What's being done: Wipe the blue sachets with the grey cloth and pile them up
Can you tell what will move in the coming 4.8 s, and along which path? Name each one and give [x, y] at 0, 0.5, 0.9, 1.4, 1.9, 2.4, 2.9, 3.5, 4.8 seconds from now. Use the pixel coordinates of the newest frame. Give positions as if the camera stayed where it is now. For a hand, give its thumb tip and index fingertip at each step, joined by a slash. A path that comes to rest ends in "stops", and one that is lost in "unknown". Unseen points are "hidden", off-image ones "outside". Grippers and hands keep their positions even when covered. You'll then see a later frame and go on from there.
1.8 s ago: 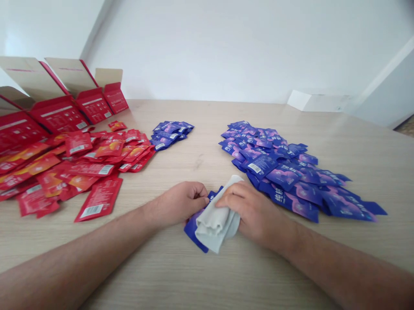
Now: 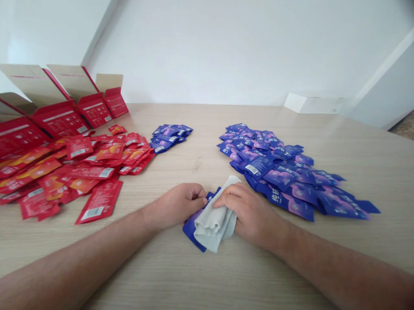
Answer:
grey cloth: [218, 216] [212, 235] [213, 233] [211, 212] [204, 210] [201, 216] [211, 199] [206, 211] [205, 221]
blue sachet: [201, 220] [200, 221] [201, 220] [199, 211] [194, 205] [195, 206] [200, 203] stops
left hand: [209, 202]/[204, 208] [209, 203]/[204, 208] [209, 202]/[204, 208] [205, 195]/[202, 201] [198, 192]/[195, 198] [201, 190]/[198, 195] [205, 187]/[202, 193] stops
right hand: [222, 220]/[212, 216] [219, 226]/[210, 223] [219, 226]/[210, 223] [218, 207]/[209, 204] [209, 206]/[200, 202] [208, 209]/[198, 205] [213, 201]/[206, 196] [211, 207]/[204, 203] [209, 215]/[203, 211]

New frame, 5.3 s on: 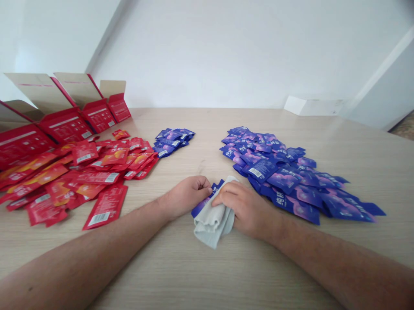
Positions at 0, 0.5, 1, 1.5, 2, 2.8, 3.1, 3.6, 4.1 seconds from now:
grey cloth: [216, 214] [215, 223] [217, 212] [216, 221] [217, 212] [214, 220] [214, 223] [216, 211] [215, 221]

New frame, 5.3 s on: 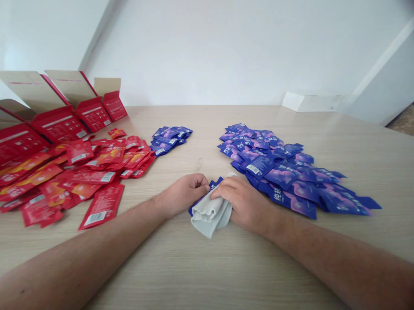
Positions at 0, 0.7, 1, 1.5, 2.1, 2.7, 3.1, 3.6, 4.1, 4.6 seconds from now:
grey cloth: [213, 208] [214, 207] [212, 211] [212, 215] [215, 205] [218, 199] [214, 218] [215, 218] [214, 213] [211, 211]
blue sachet: [204, 203] [204, 203] [204, 203] [205, 203] [205, 204] [200, 185] [202, 182] [195, 194] [199, 209] [201, 206]
left hand: [212, 189]/[208, 194] [212, 189]/[209, 194] [212, 189]/[209, 194] [213, 190]/[209, 195] [212, 189]/[210, 194] [200, 174]/[197, 179] [197, 189]/[197, 192] [202, 193]/[193, 182] [206, 190]/[202, 195] [208, 191]/[207, 195]
right hand: [219, 208]/[211, 202] [219, 207]/[212, 202] [218, 208]/[211, 203] [218, 211]/[211, 206] [220, 205]/[211, 201] [226, 195]/[219, 189] [220, 211]/[216, 204] [220, 211]/[215, 205] [222, 205]/[215, 198] [219, 207]/[209, 204]

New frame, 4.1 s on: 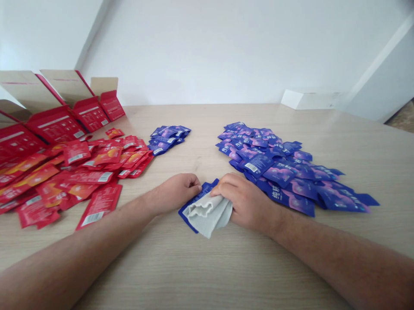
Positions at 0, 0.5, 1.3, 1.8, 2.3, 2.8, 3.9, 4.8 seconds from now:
grey cloth: [211, 212] [207, 210] [208, 208] [207, 211] [202, 226] [205, 216] [207, 210] [206, 217]
right hand: [219, 204]/[212, 196] [215, 206]/[206, 203] [213, 210]/[203, 205] [213, 211]/[202, 206] [210, 219]/[200, 216] [212, 214]/[202, 210] [214, 211]/[204, 205] [214, 211]/[204, 207]

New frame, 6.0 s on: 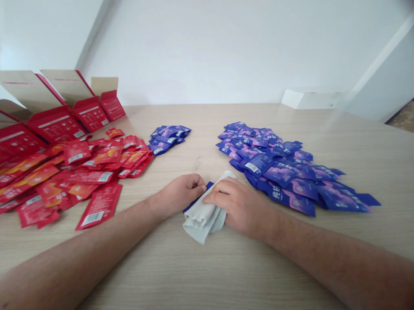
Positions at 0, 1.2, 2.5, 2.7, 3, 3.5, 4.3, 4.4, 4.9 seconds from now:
grey cloth: [207, 210] [205, 221] [211, 205] [210, 204] [211, 206] [211, 204] [210, 204] [210, 209] [206, 220]
right hand: [215, 211]/[204, 206] [213, 216]/[204, 212] [218, 205]/[206, 201] [221, 203]/[207, 198] [221, 203]/[207, 199] [220, 202]/[207, 198] [219, 205]/[207, 201] [217, 209]/[206, 205] [212, 216]/[203, 214]

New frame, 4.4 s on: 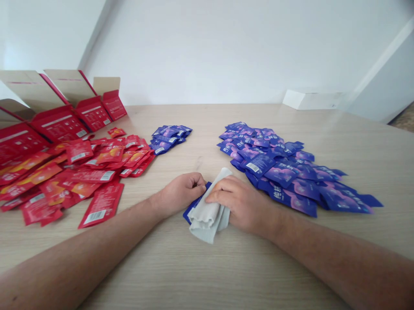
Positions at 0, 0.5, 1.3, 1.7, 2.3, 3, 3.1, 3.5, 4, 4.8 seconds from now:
grey cloth: [211, 208] [207, 219] [203, 227] [202, 232] [202, 225] [209, 208] [209, 209] [211, 208] [211, 205] [209, 208]
right hand: [218, 208]/[207, 204] [213, 215]/[205, 213] [208, 223]/[200, 220] [207, 230]/[198, 227] [206, 227]/[198, 223] [214, 211]/[203, 206] [215, 209]/[204, 205] [218, 205]/[206, 201] [221, 201]/[208, 197] [215, 206]/[202, 202]

